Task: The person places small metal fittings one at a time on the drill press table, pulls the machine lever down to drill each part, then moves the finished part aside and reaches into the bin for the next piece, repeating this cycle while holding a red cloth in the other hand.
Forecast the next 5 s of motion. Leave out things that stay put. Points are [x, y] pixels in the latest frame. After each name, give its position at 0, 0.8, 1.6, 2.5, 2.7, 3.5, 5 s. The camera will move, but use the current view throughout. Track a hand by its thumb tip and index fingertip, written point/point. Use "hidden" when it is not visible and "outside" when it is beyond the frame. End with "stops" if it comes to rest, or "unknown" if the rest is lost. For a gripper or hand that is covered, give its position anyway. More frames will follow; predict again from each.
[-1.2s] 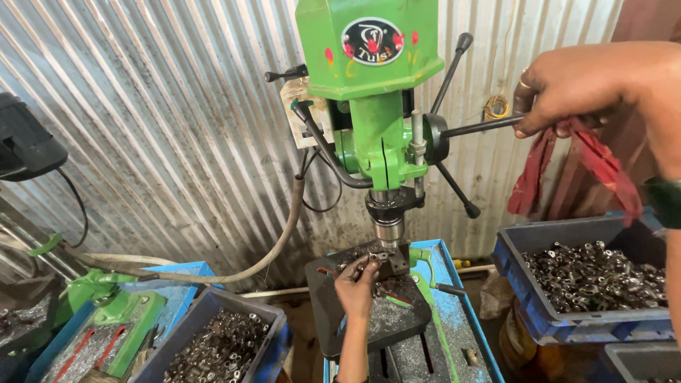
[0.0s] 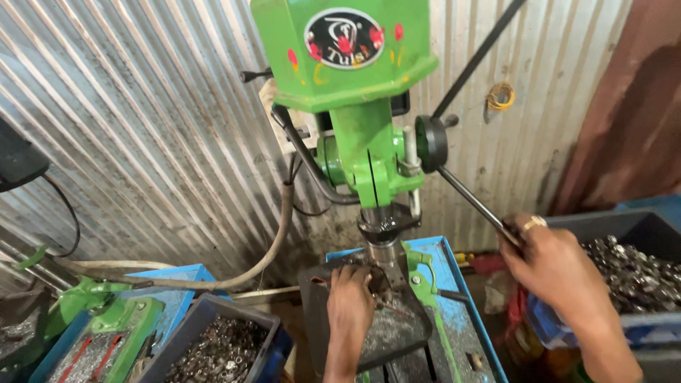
black spoked drill press feed lever: [475, 202] [483, 113] [477, 207] [491, 112] [493, 117] [483, 121] [469, 203]
red cloth: [517, 309] [589, 131] [518, 308] [605, 132] [611, 136] [594, 139] [515, 305]
left hand: [363, 281]/[367, 268] [364, 261]/[371, 269] [368, 277]/[357, 276] [295, 326]/[278, 322] [402, 344]/[394, 329] [361, 288]/[366, 282] [363, 292]/[364, 268]
right hand: [502, 240]/[514, 232] [521, 121]/[539, 114] [509, 247]/[520, 232] [542, 118]/[550, 107] [539, 121]/[556, 110] [534, 124]/[542, 114] [498, 244]/[515, 234]

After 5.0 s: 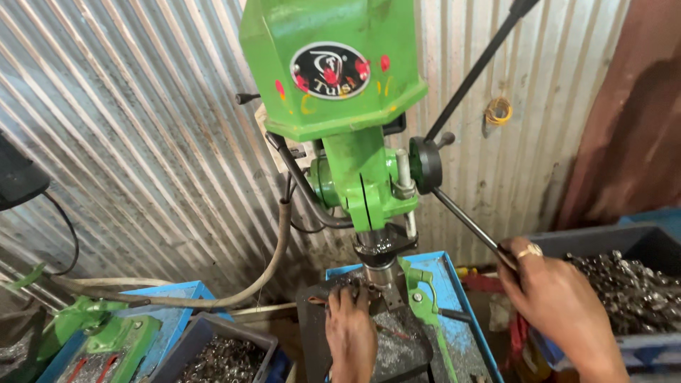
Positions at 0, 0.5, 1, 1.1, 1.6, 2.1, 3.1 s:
black spoked drill press feed lever: [468, 221] [482, 170] [481, 131] [480, 134] [482, 215] [483, 219] [485, 134]
red cloth: [518, 328] [583, 253] [601, 140] [596, 145] [525, 325] [527, 326] [596, 153]
left hand: [362, 311]/[363, 287] [367, 292]/[367, 281] [364, 292]/[365, 299] [366, 293]/[367, 297] [371, 289]/[360, 286] [372, 293]/[359, 294] [352, 275]/[338, 264]
right hand: [499, 264]/[515, 254] [515, 197]/[522, 188] [531, 131]/[533, 124] [532, 132]/[534, 123] [515, 257]/[528, 245] [515, 266]/[528, 252] [533, 140]/[539, 130]

